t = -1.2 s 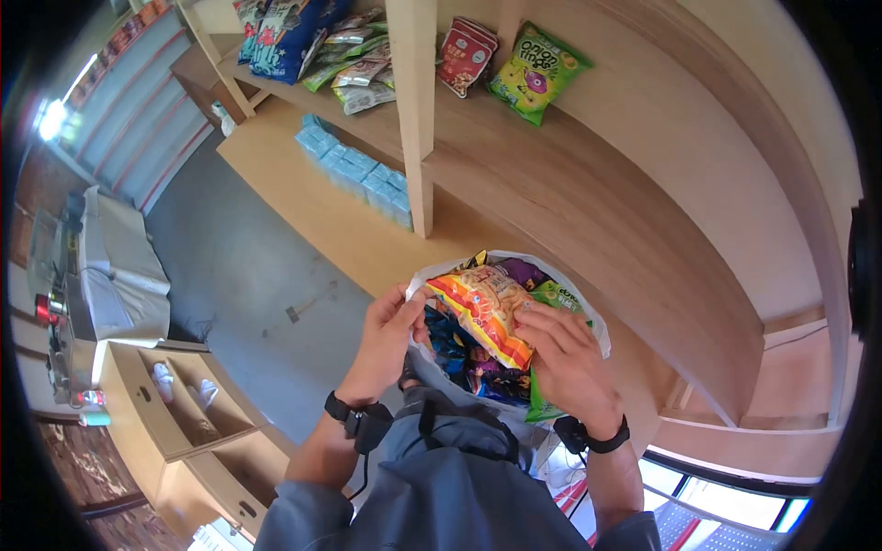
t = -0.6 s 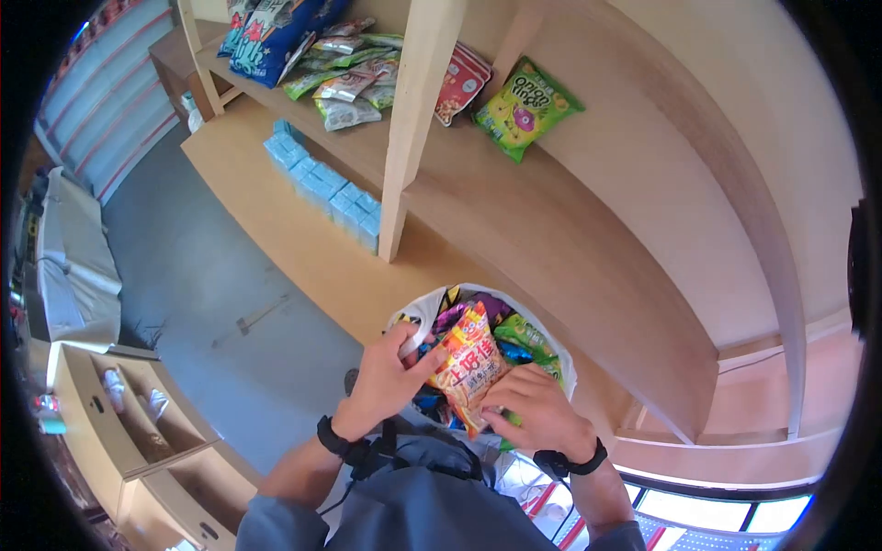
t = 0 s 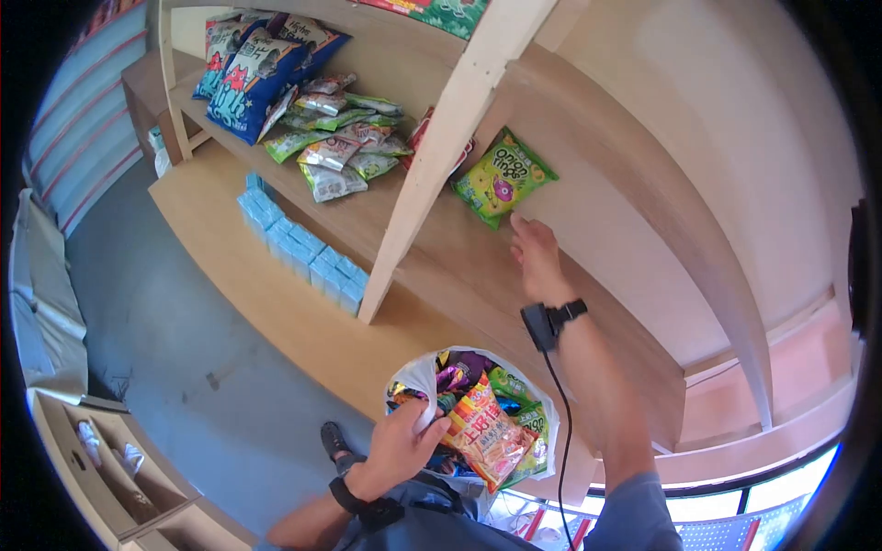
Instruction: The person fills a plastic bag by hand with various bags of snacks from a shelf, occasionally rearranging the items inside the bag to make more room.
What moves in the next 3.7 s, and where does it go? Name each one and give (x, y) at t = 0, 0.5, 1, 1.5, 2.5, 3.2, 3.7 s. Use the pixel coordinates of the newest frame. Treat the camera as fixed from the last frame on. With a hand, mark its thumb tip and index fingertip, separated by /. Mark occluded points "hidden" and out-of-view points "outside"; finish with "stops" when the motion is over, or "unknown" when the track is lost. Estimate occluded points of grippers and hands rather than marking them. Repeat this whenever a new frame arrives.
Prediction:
white plastic bag of snacks: (471, 413) (456, 404) (456, 396) (497, 405) (507, 414) (521, 417) (562, 453)
orange and yellow snack bag: (488, 433) (488, 433) (488, 433) (488, 433) (501, 416) (527, 431) (527, 431)
green onion rings bag: (503, 176) (518, 195) (468, 391) (477, 358) (516, 371) stops
left hand: (449, 424)/(433, 414) (416, 413)/(412, 413) (413, 373)/(419, 383) (458, 394)/(447, 377) (443, 398)/(432, 371) (487, 435)/(482, 388) (545, 481)/(556, 452)
right hand: (511, 220)/(525, 218) (519, 200)/(539, 192) (497, 413)/(501, 382) (445, 410)/(434, 382) (485, 476)/(495, 437) (593, 448)/(594, 436) (637, 468)/(635, 464)

